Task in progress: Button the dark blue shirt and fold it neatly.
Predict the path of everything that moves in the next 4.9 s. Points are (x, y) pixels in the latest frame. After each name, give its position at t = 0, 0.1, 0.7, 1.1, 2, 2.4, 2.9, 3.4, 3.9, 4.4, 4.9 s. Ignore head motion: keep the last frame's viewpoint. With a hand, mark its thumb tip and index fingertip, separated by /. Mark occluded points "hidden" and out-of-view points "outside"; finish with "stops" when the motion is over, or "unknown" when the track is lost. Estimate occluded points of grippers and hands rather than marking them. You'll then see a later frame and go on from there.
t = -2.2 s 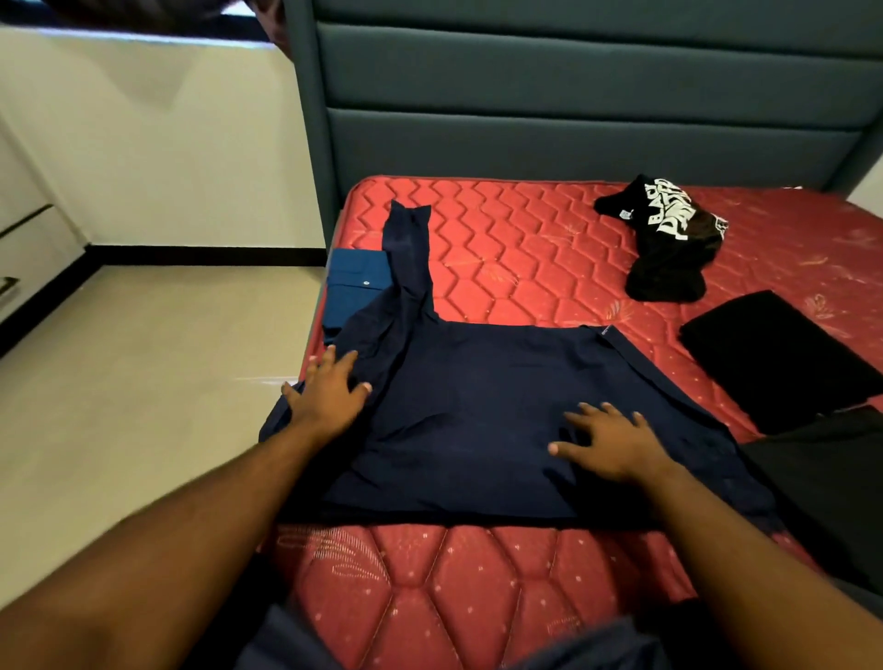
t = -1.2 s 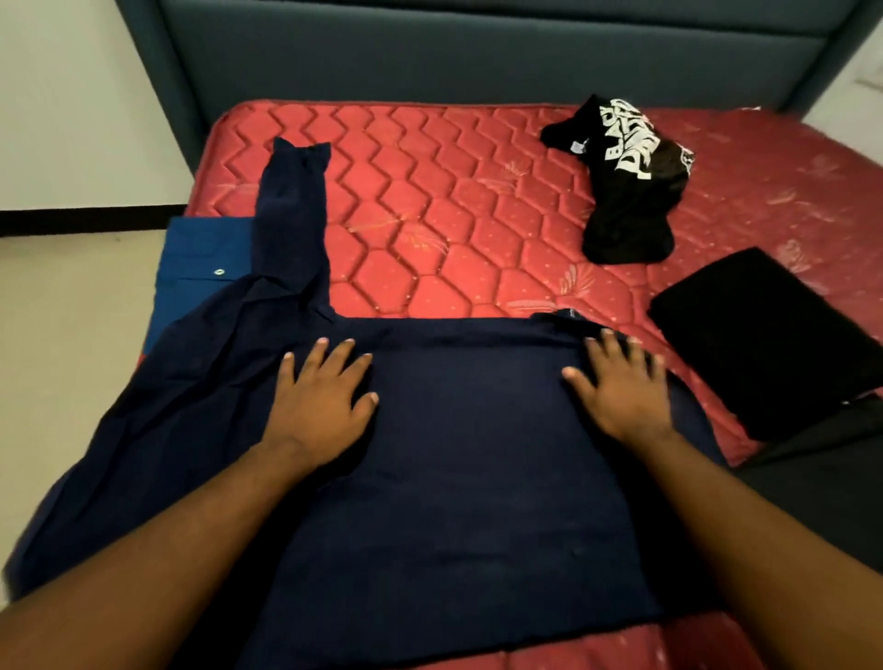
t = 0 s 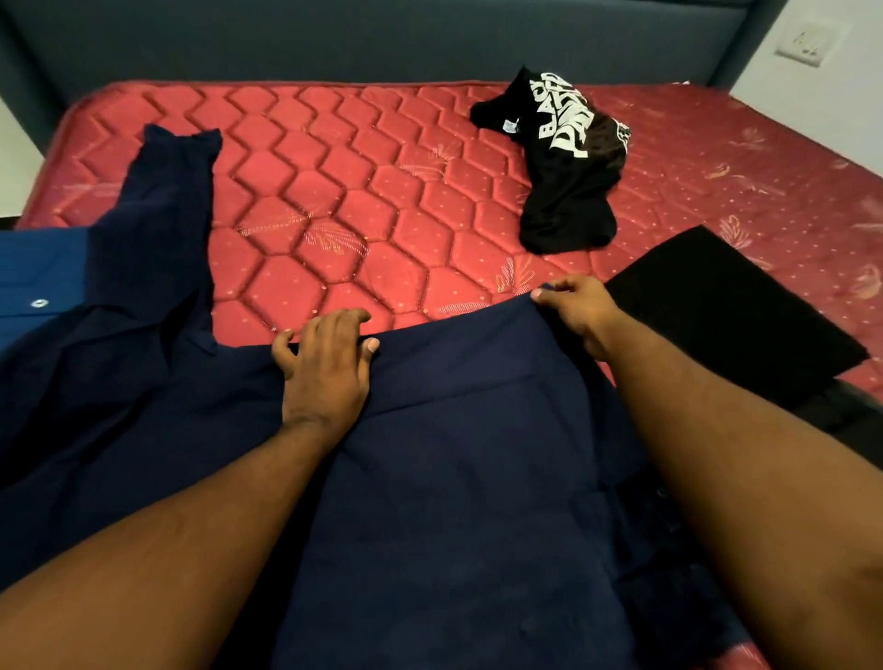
dark blue button-up shirt: (428, 477) (424, 478) (405, 508) (392, 509) (383, 528) (358, 461) (349, 442) (361, 512) (361, 512) (353, 510) (341, 537)
left hand: (367, 343)/(360, 320) (365, 341)/(359, 318) (462, 388)/(466, 357) (489, 417)/(483, 360) (480, 413)/(492, 358) (554, 433)/(533, 369) (566, 434)/(538, 368) (467, 442)/(431, 367) (171, 468)/(179, 409) (195, 350)/(193, 342) (110, 506)/(126, 436)
right hand: (529, 293)/(536, 283) (535, 322)/(551, 278) (551, 311)/(546, 272) (578, 310)/(597, 267) (565, 376)/(575, 376) (576, 382)/(559, 355) (607, 421)/(594, 354) (527, 389)/(554, 351) (484, 363)/(512, 333) (492, 338)/(484, 330) (533, 478)/(526, 442)

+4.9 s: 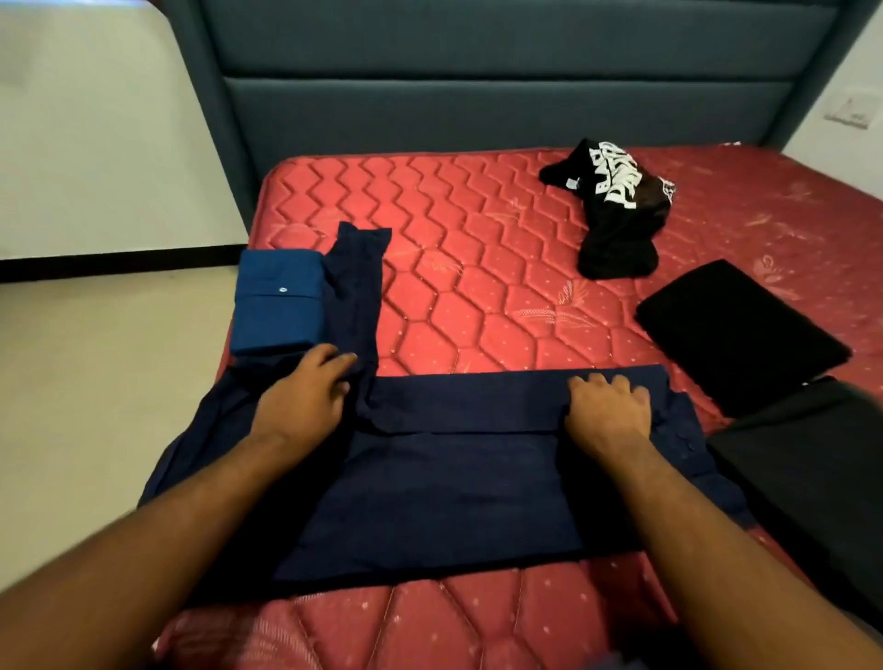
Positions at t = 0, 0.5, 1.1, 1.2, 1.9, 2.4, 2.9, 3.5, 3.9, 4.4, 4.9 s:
dark blue button-up shirt: (435, 477) (429, 493) (460, 453) (456, 460) (433, 480) (433, 479) (441, 472) (462, 457) (430, 484) (452, 482) (443, 467)
left hand: (351, 384)/(355, 353) (287, 386)/(286, 385) (244, 481)/(241, 464) (222, 494)/(243, 475) (223, 468)/(249, 465) (233, 406)/(213, 421) (364, 421)/(371, 382) (292, 444)/(315, 429) (230, 506)/(267, 468) (257, 426)/(262, 419) (324, 399)/(310, 410)
right hand: (583, 406)/(579, 390) (377, 323)/(383, 316) (322, 443)/(315, 418) (356, 494)/(364, 498) (402, 389)/(402, 379) (401, 439)/(406, 428) (446, 408)/(472, 369) (370, 500)/(333, 482) (453, 417)/(449, 421) (697, 439)/(652, 428) (580, 395)/(561, 382)

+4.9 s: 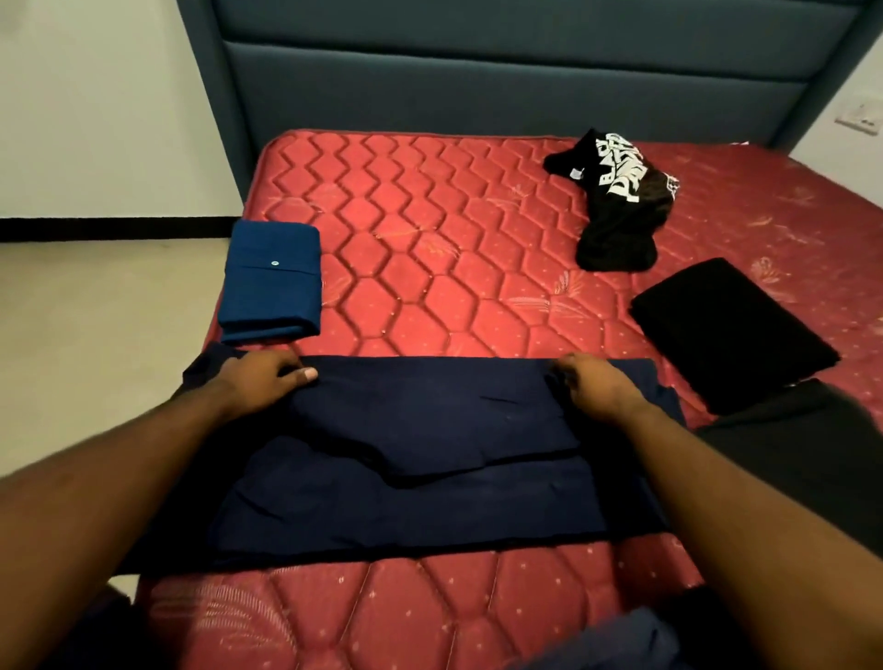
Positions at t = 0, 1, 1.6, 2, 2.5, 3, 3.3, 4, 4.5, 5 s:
dark blue button-up shirt: (428, 449) (428, 459) (421, 456) (426, 460) (426, 460) (398, 445) (409, 458) (439, 444) (433, 442) (424, 443)
left hand: (311, 375)/(296, 385) (298, 364)/(275, 363) (358, 387)/(360, 368) (403, 402)/(391, 358) (498, 432)/(485, 382) (523, 444)/(504, 393) (483, 422)/(465, 388) (323, 545)/(340, 529) (337, 419)/(310, 419) (297, 441)/(258, 444)
right hand: (568, 384)/(550, 371) (514, 360)/(513, 356) (416, 394)/(419, 373) (427, 422)/(445, 372) (523, 427)/(539, 385) (620, 395)/(622, 382) (612, 382)/(625, 375) (400, 498)/(378, 457) (516, 471)/(517, 447) (519, 483)/(524, 438)

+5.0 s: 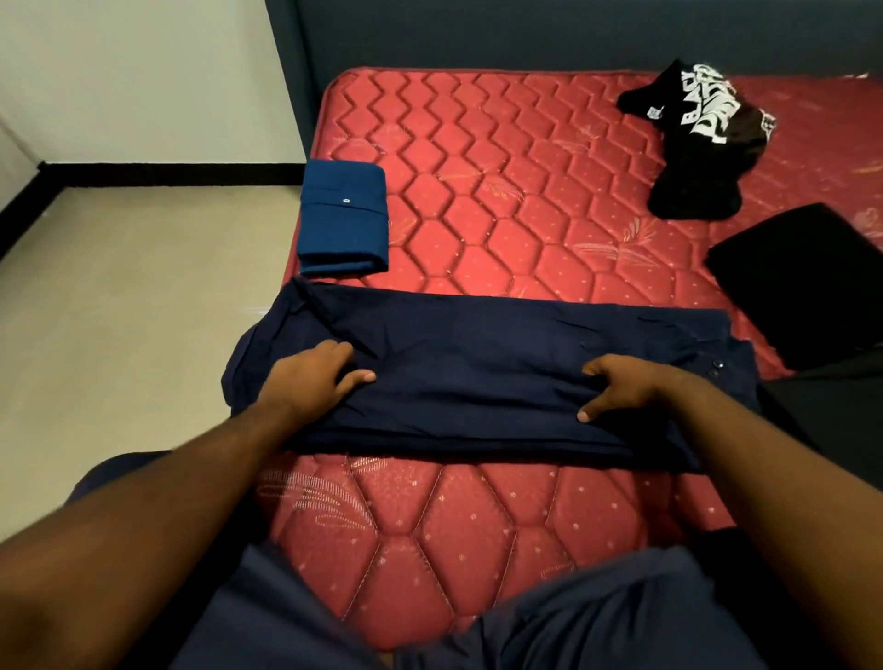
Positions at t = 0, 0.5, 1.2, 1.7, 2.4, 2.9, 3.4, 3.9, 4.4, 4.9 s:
dark blue button-up shirt: (483, 380) (479, 383) (466, 378) (462, 380) (476, 380) (477, 386) (442, 371) (453, 373) (526, 364) (503, 370)
left hand: (374, 362)/(339, 363) (495, 424)/(505, 378) (413, 409)/(404, 355) (680, 408)/(645, 342) (683, 396)/(665, 345) (684, 396)/(662, 345) (559, 309)/(602, 330) (621, 367)/(578, 301) (722, 342)/(712, 341) (501, 326)/(502, 316)
right hand: (579, 418)/(585, 379) (644, 436)/(662, 396) (741, 380)/(764, 347) (721, 387)/(767, 403) (746, 368)/(753, 380) (690, 362)/(721, 365) (598, 349)/(590, 327) (646, 367)/(653, 371) (735, 323)/(743, 329) (664, 341)/(668, 331)

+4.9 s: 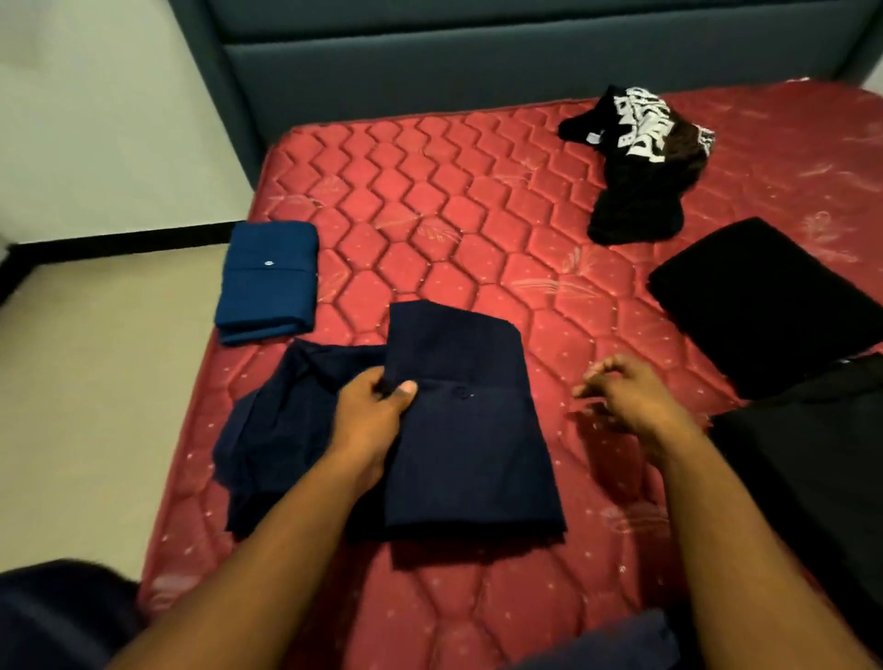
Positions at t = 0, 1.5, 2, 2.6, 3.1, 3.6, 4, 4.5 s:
dark blue button-up shirt: (421, 435) (409, 440) (409, 440) (409, 440) (414, 441) (410, 362) (411, 441) (411, 441)
left hand: (413, 388)/(414, 377) (386, 416)/(373, 370) (397, 434)/(395, 392) (312, 499)/(317, 442) (316, 405)/(298, 413) (289, 310)/(290, 302) (273, 464)/(293, 434) (394, 476)/(387, 438)
right hand: (594, 385)/(592, 377) (410, 400)/(440, 362) (411, 412)/(437, 372) (490, 516)/(473, 458) (505, 409)/(514, 408) (520, 352)/(507, 327) (586, 445)/(573, 450) (449, 468)/(461, 414)

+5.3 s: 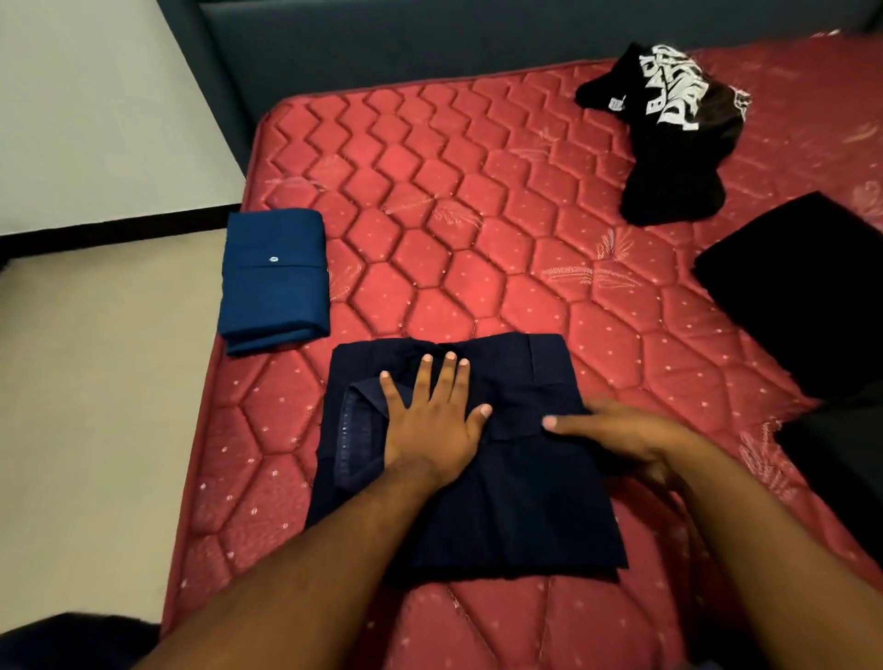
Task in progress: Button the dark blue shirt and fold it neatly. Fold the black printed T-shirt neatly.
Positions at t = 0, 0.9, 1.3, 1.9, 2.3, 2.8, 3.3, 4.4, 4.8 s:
dark blue button-up shirt: (466, 456) (341, 468) (350, 468) (350, 471) (370, 457) (250, 237) (264, 273) (269, 264) (272, 260)
black printed T-shirt: (672, 133) (672, 133) (672, 133) (672, 133) (672, 133) (672, 133) (672, 133) (676, 137) (587, 207)
left hand: (486, 403)/(460, 357) (297, 438)/(317, 439) (301, 430)/(318, 429) (323, 440)/(329, 436) (336, 402)/(338, 421) (210, 204)/(204, 208) (236, 258)/(228, 251) (616, 211)/(634, 188) (519, 339)/(535, 319)
right hand: (535, 430)/(531, 423) (306, 440)/(320, 389) (326, 384)/(341, 349) (374, 400)/(407, 344) (410, 419)/(423, 399) (285, 198)/(317, 167) (272, 266)/(297, 237) (648, 208)/(640, 197) (553, 349)/(540, 347)

